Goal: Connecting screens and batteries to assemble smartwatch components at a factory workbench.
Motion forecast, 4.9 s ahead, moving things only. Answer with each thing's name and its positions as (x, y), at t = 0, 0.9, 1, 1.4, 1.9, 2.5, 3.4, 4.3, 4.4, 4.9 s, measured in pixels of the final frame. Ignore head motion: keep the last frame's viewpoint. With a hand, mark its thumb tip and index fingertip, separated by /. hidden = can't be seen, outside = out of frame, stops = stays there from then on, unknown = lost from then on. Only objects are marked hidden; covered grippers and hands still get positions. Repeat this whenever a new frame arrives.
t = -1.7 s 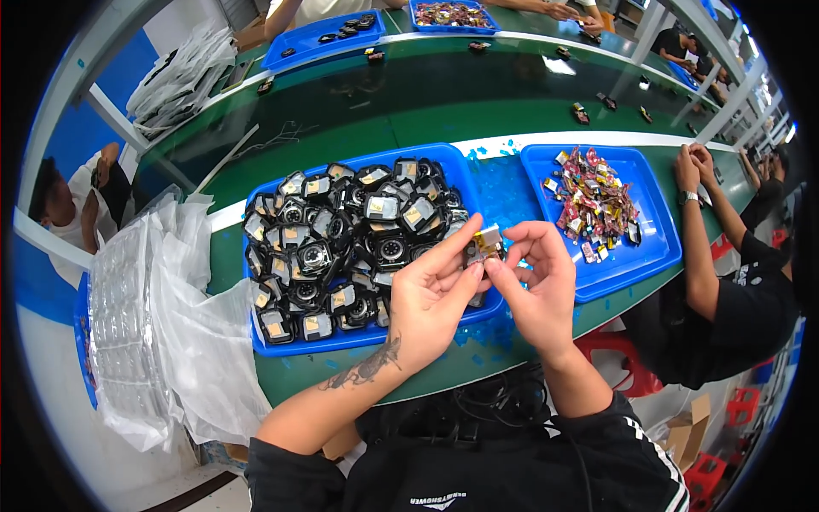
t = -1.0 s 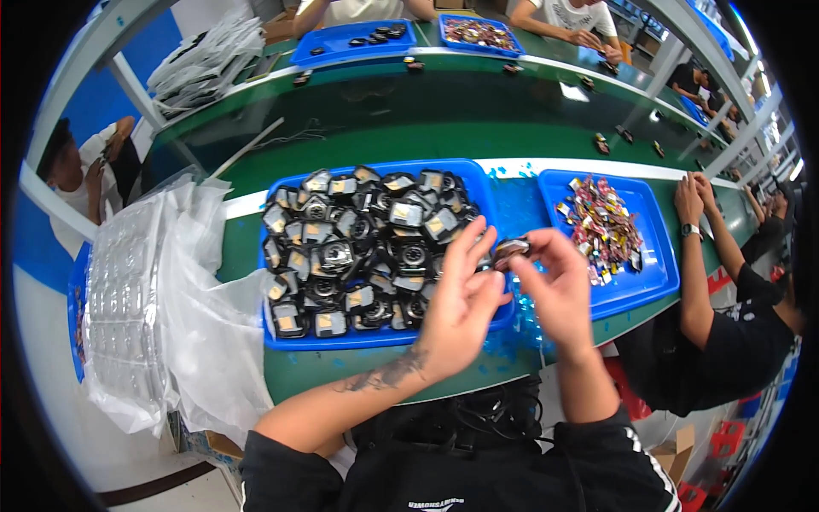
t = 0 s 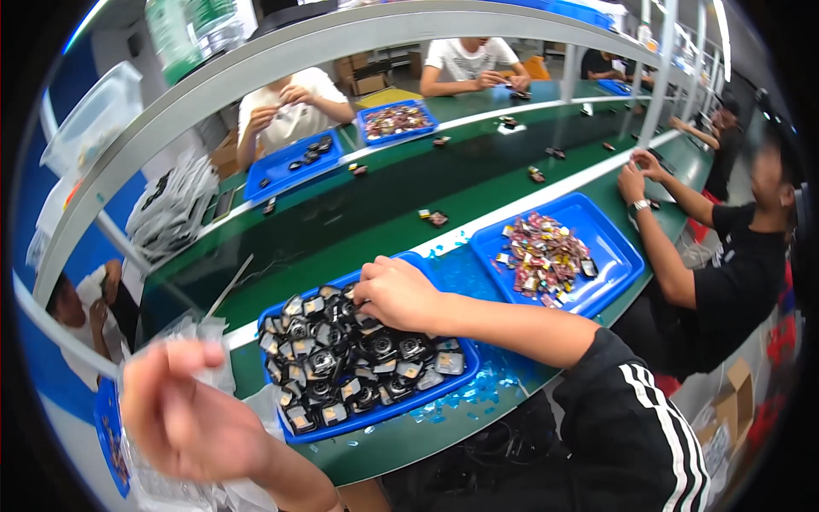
black smartwatch case with screen: hidden (385, 322) (376, 340) (348, 350) (372, 341) (376, 342) (362, 348) (391, 337) (383, 334) (381, 347)
red circuit board with battery: hidden (527, 247) (493, 260) (382, 348) (393, 354) (400, 359) (371, 369) (400, 359) (395, 351) (394, 357)
red circuit board with battery: hidden hidden (480, 271) (478, 282) (475, 296) (471, 316) stops
left hand: (169, 399)/(144, 337) (395, 322)/(398, 296) (420, 328)/(426, 308) (442, 345)/(448, 317) (448, 353)/(443, 342) (450, 356)/(453, 348) (441, 351)/(435, 314) (439, 348)/(426, 307) (434, 341)/(412, 297) (441, 349)/(449, 333)
right hand: (365, 309)/(361, 296) (532, 223)/(534, 222) (523, 234)/(524, 234) (461, 304)/(458, 301) (455, 339)/(454, 329) (498, 322)/(485, 314) (445, 340)/(446, 334) (451, 344)/(467, 327) (454, 357)/(465, 341) (470, 347)/(467, 339)

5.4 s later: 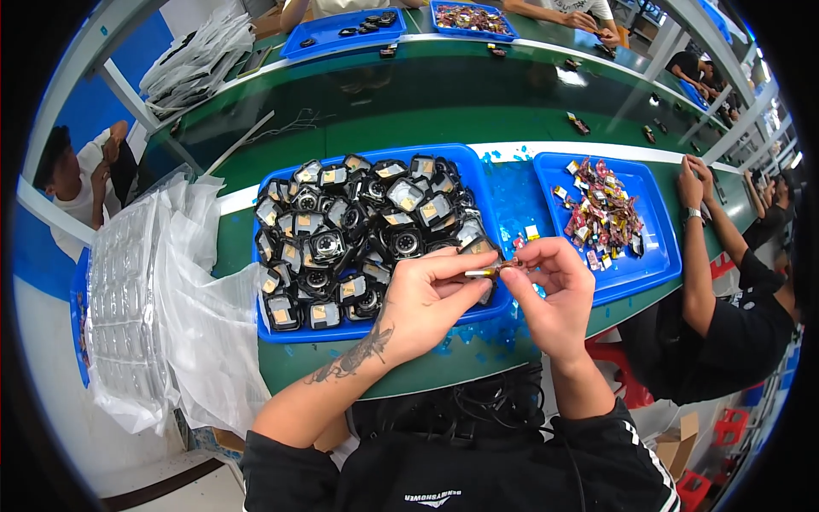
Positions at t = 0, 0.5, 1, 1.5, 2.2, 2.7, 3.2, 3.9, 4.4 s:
black smartwatch case with screen: (479, 253) (478, 273) (487, 112) (573, 120) stops
red circuit board with battery: (499, 268) (491, 274) (479, 107) (569, 116) stops
red circuit board with battery: (523, 241) (523, 241) (523, 241) (523, 241) (490, 283) (487, 276) stops
left hand: (483, 286)/(492, 255) (485, 292)/(497, 256) (444, 245)/(457, 206) (431, 245)/(441, 197) (496, 297)/(497, 283) (491, 284)/(496, 280) (492, 285)/(495, 285) stops
right hand: (505, 273)/(518, 254) (502, 273)/(515, 237) (482, 116)/(494, 108) (524, 177)/(518, 171) (510, 268)/(513, 262) (500, 261)/(509, 259) (502, 265)/(507, 258) (506, 268)/(509, 263) (534, 251)/(524, 240)

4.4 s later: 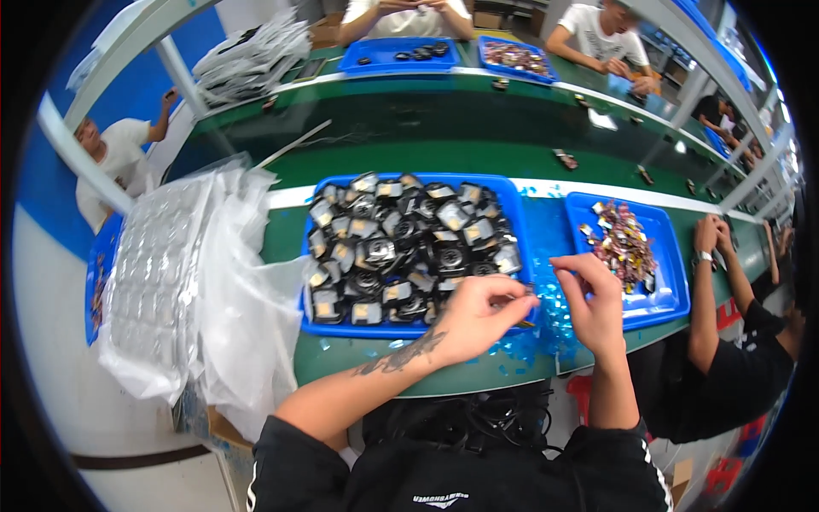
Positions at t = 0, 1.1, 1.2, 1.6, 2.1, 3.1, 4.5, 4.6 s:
red circuit board with battery: (522, 297) (545, 338) (515, 318) (511, 300) (501, 304) (512, 319) (524, 325) (525, 327)
black smartwatch case with screen: hidden (462, 224) (503, 257) (531, 273) (527, 256) (511, 278) (508, 293) (506, 294)
left hand: (530, 304)/(529, 308) (435, 244)/(440, 205) (467, 257)/(488, 240) (489, 272)/(504, 265) (473, 279)/(475, 246) (495, 301)/(508, 262) (503, 322)/(515, 304) (501, 325)/(512, 309)
right hand: (565, 279)/(557, 268) (550, 334)/(550, 325) (518, 324)/(520, 316) (515, 295)/(515, 288) (495, 290)/(490, 284) (513, 296)/(516, 288) (536, 319)/(534, 313) (535, 320)/(534, 314)

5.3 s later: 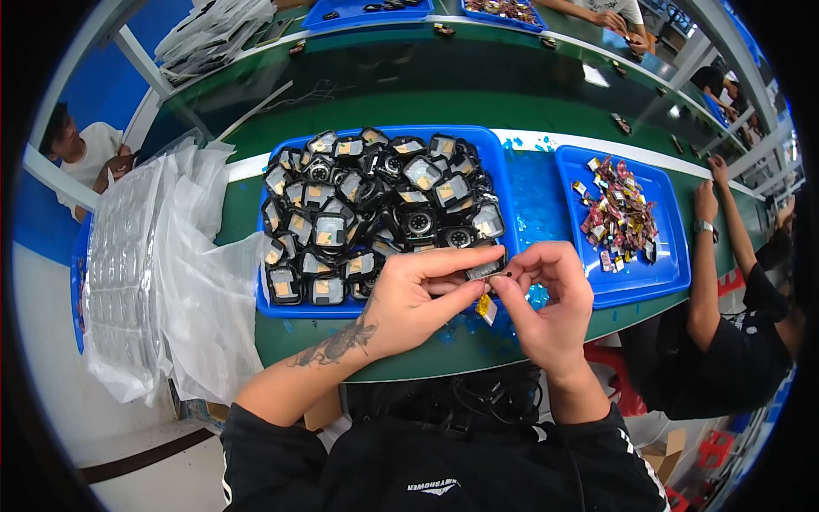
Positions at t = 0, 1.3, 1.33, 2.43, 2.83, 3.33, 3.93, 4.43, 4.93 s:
red circuit board with battery: (489, 297) (507, 107) (514, 106) (571, 106) stops
black smartwatch case with screen: (484, 269) (510, 112) (516, 111) (573, 112) stops
black smartwatch case with screen: (649, 253) (649, 253) (649, 253) (642, 252) (637, 261) (432, 260) (454, 274) (459, 261) (474, 269)
red circuit board with battery: hidden hidden hidden hidden hidden hidden (589, 298) (494, 313) (499, 325)
left hand: (475, 288)/(492, 250) (344, 239)/(322, 214) (347, 237)/(326, 210) (415, 222)/(410, 184) (366, 196)/(376, 167) (447, 245)/(445, 247) (481, 290)/(498, 257) (488, 306)/(490, 296) (495, 317)/(496, 307)
right hand: (496, 278)/(515, 259) (506, 113)/(523, 99) (512, 113)/(530, 100) (642, 270)/(649, 265) (636, 284)/(646, 279) (628, 254)/(643, 239) (620, 282)/(612, 285) (524, 285)/(514, 279) (526, 300)/(524, 300)

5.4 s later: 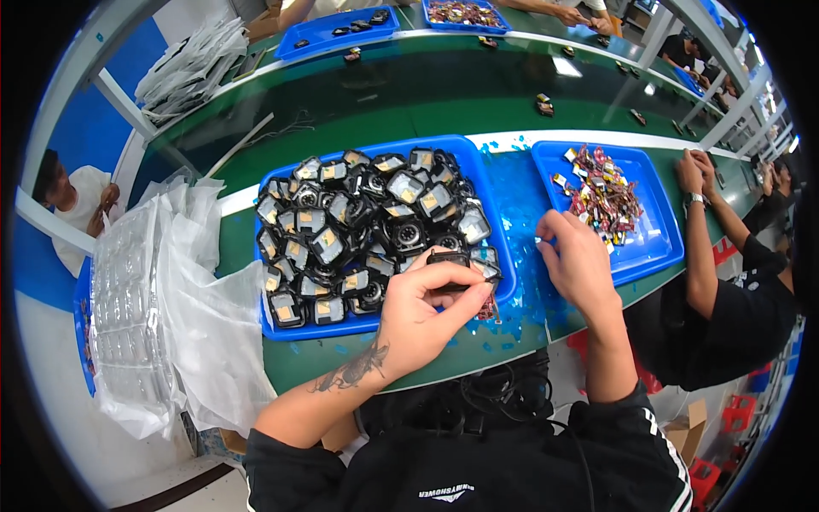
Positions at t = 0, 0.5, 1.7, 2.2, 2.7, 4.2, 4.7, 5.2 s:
black smartwatch case with screen: (448, 262) (440, 255) (475, 256) (472, 251) (475, 254) (457, 280) (462, 276) (465, 262)
red circuit board with battery: (486, 308) (516, 269) (486, 285) (476, 295) (479, 292) (493, 313) (494, 287) (495, 287)
left hand: (484, 292)/(486, 283) (447, 260)/(441, 221) (466, 274)/(470, 232) (464, 282)/(469, 234) (466, 280)/(470, 233) (467, 308)/(472, 293) (476, 303)/(476, 289) (473, 283)/(476, 275)
right hand: (546, 237)/(551, 238) (524, 257)/(520, 243) (495, 264)/(489, 246) (484, 269)/(487, 263) (485, 268)/(494, 267) (498, 303)/(498, 299) (497, 298)/(501, 285) (503, 304)/(523, 277)

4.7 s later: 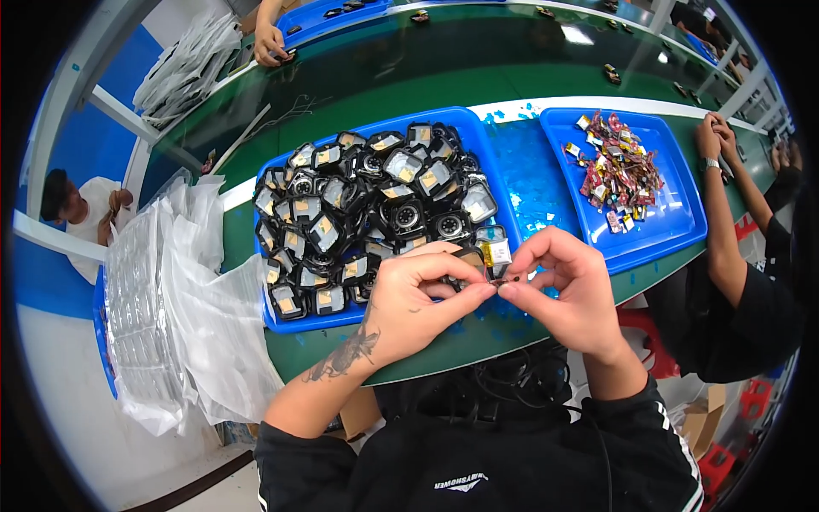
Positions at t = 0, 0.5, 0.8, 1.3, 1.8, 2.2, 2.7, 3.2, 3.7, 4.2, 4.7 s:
black smartwatch case with screen: (466, 264) (467, 249) (466, 258) (464, 229) (470, 236) (472, 236) (485, 257) (466, 230) (462, 234) (463, 239) (472, 246)
red circuit board with battery: (500, 275) (501, 276) (486, 281) (478, 277) (477, 277) (477, 281) (482, 294) (459, 274) (477, 262) (487, 244) (467, 283)
left hand: (481, 293)/(482, 277) (476, 273)/(480, 263) (477, 283)/(478, 267) (461, 268)/(447, 185) (466, 268)/(467, 216) (463, 271)/(466, 215) (463, 278)/(472, 226) (441, 250)/(450, 207) (441, 247)/(444, 229) (463, 264)/(474, 251) (461, 258)/(473, 242)
right hand: (503, 288)/(508, 273) (509, 295)/(531, 265) (489, 282)/(487, 261) (494, 258)/(489, 242) (485, 256)/(487, 246) (486, 253)/(485, 247) (481, 263)/(498, 232) (491, 239)/(492, 184) (501, 257)/(512, 203) (525, 209)/(520, 161) (477, 308)/(485, 257)

